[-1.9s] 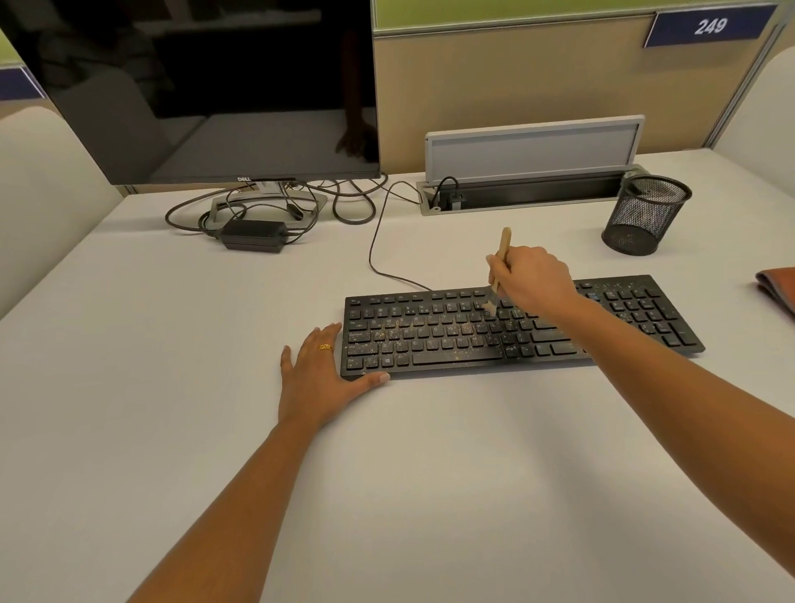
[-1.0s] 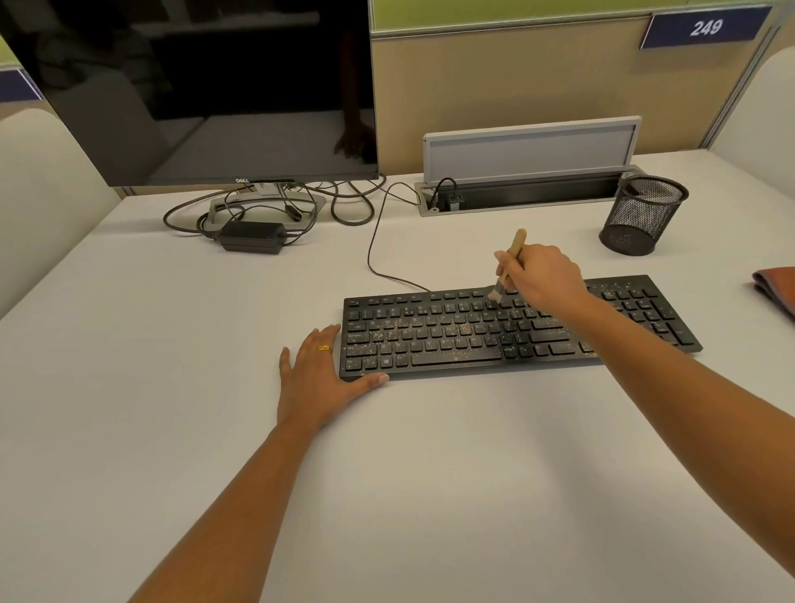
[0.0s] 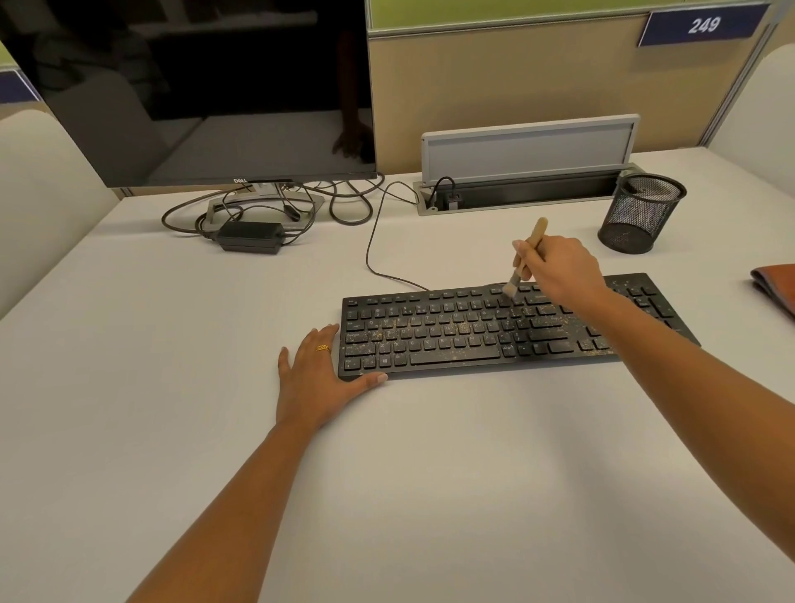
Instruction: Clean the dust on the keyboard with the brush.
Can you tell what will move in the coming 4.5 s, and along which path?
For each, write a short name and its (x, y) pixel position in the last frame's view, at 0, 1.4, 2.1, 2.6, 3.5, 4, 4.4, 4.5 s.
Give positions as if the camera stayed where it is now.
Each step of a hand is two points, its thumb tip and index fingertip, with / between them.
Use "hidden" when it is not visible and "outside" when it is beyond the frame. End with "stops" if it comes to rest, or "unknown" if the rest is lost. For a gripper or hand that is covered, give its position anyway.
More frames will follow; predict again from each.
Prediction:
small wooden-handled brush: (525, 256) (529, 266) (535, 260) (525, 262) (543, 257) (539, 265) (561, 273) (566, 272)
right hand: (515, 237)/(517, 265) (517, 244)/(523, 273) (526, 239)/(525, 268) (514, 245)/(523, 270) (534, 242)/(536, 269) (528, 246)/(533, 275) (545, 267)/(554, 288) (551, 259)/(566, 278)

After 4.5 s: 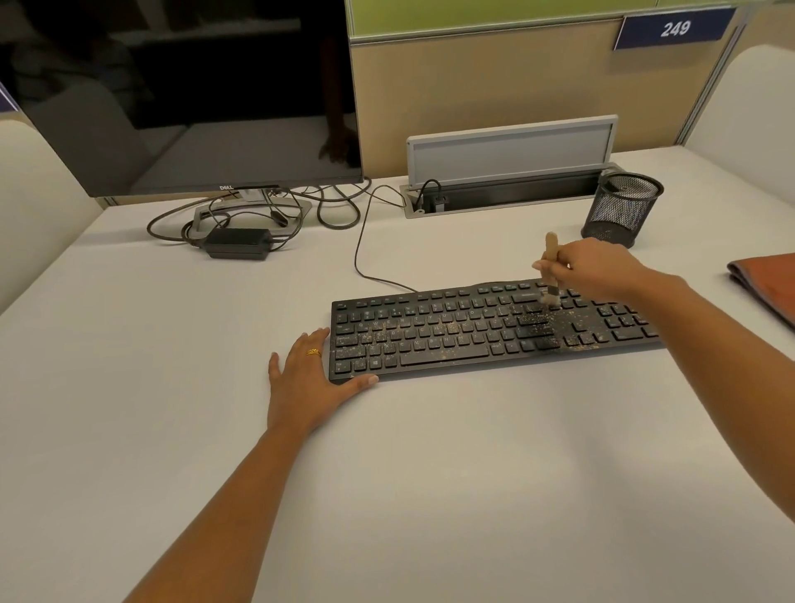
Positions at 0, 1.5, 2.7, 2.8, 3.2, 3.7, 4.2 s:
small wooden-handled brush: (550, 270) (555, 261) (351, 300) (349, 288) (346, 297) (341, 293) (356, 298)
right hand: (535, 257)/(551, 276) (547, 239)/(548, 268) (338, 280)/(351, 303) (334, 267)/(344, 291) (322, 277)/(345, 295) (324, 277)/(345, 306) (340, 271)/(356, 298)

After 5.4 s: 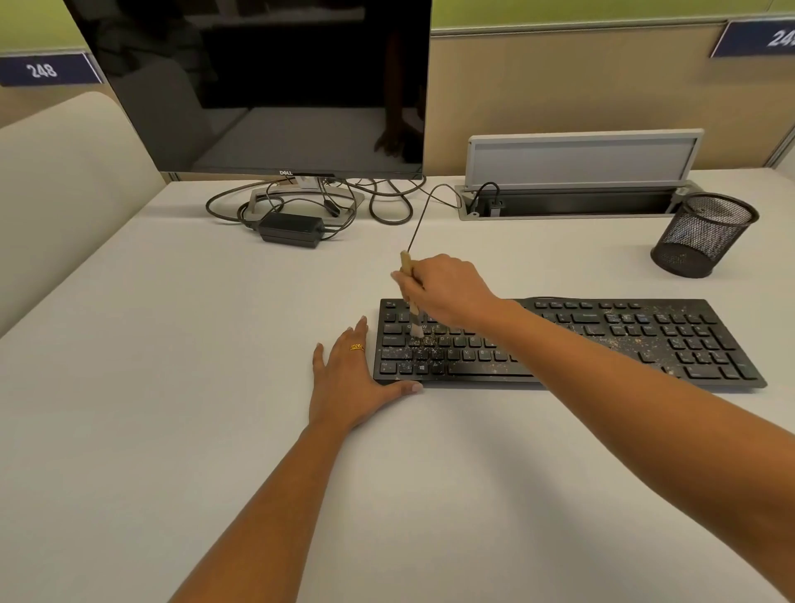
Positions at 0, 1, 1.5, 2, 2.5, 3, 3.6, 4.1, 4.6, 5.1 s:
small wooden-handled brush: (411, 293) (425, 285) (424, 294) (412, 293) (423, 297) (419, 300) (427, 286) (439, 295) (438, 289) (427, 298)
right hand: (392, 264)/(410, 291) (412, 261)/(422, 290) (412, 270)/(420, 302) (396, 276)/(404, 295) (410, 271)/(418, 303) (404, 284)/(418, 307) (414, 263)/(421, 296) (422, 269)/(437, 296) (427, 261)/(434, 294) (419, 270)/(429, 298)

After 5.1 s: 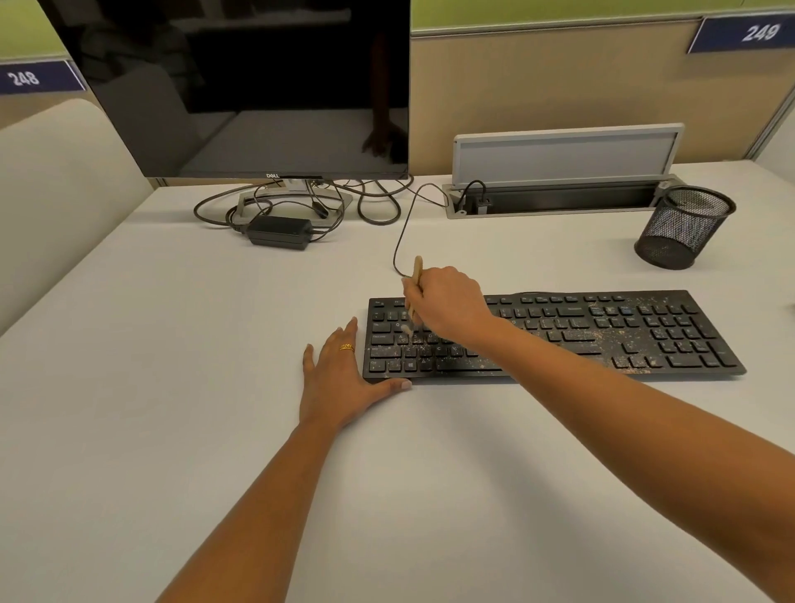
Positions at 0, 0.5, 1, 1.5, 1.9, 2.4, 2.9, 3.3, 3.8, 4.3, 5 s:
small wooden-handled brush: (414, 296) (404, 288) (413, 287) (425, 288) (413, 290) (409, 293) (427, 281) (427, 283) (448, 293) (446, 281) (441, 299)
right hand: (404, 269)/(415, 296) (390, 271)/(403, 301) (398, 276)/(409, 296) (413, 265)/(424, 295) (401, 269)/(413, 300) (392, 271)/(408, 297) (414, 261)/(431, 294) (413, 268)/(432, 302) (429, 275)/(450, 301) (434, 260)/(444, 297) (426, 287)/(444, 316)

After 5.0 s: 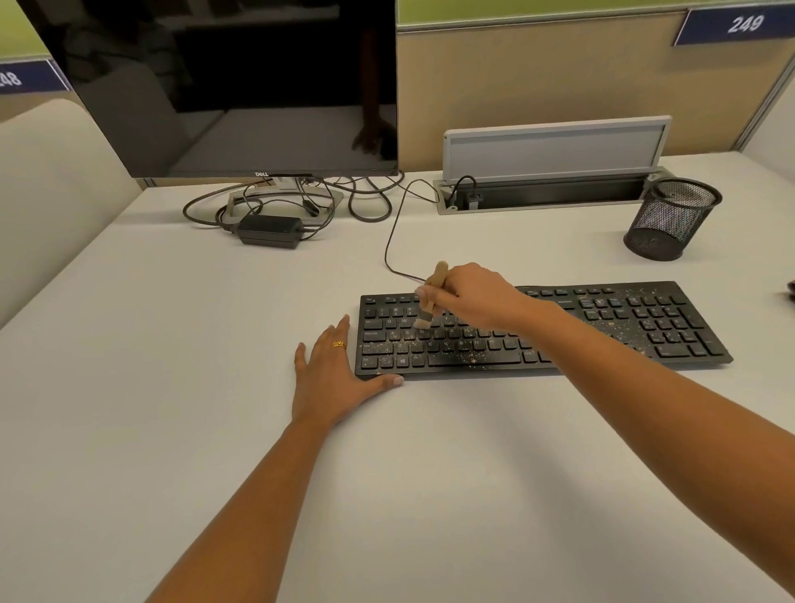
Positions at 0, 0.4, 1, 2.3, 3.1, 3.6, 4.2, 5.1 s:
small wooden-handled brush: (432, 295) (446, 280) (443, 285) (448, 293) (451, 291) (454, 287) (464, 282) (455, 289)
right hand: (417, 283)/(435, 312) (434, 260)/(448, 293) (431, 259)/(439, 293) (434, 270)/(445, 300) (435, 278)/(449, 307) (441, 275)/(454, 301) (452, 264)/(461, 296) (440, 275)/(457, 310)

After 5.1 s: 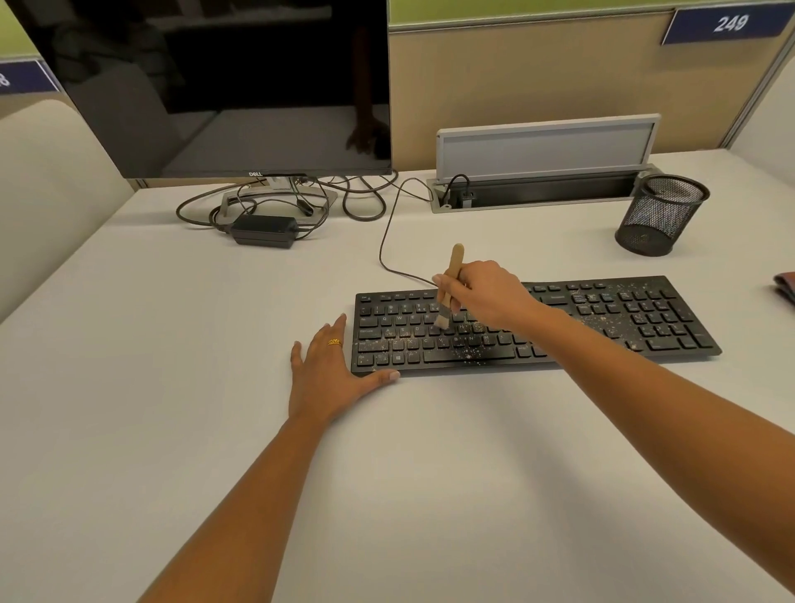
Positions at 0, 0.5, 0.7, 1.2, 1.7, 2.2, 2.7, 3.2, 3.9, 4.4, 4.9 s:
small wooden-handled brush: (450, 286) (465, 283) (468, 281) (477, 289) (480, 274) (474, 281) (472, 282) (480, 285) (478, 288) (479, 281) (492, 280)
right hand: (434, 272)/(452, 306) (453, 272)/(461, 304) (452, 265)/(460, 296) (462, 275)/(481, 300) (468, 257)/(469, 287) (463, 267)/(465, 299) (460, 268)/(471, 291) (465, 270)/(479, 303) (464, 274)/(479, 305) (465, 267)/(477, 302) (479, 260)/(488, 289)

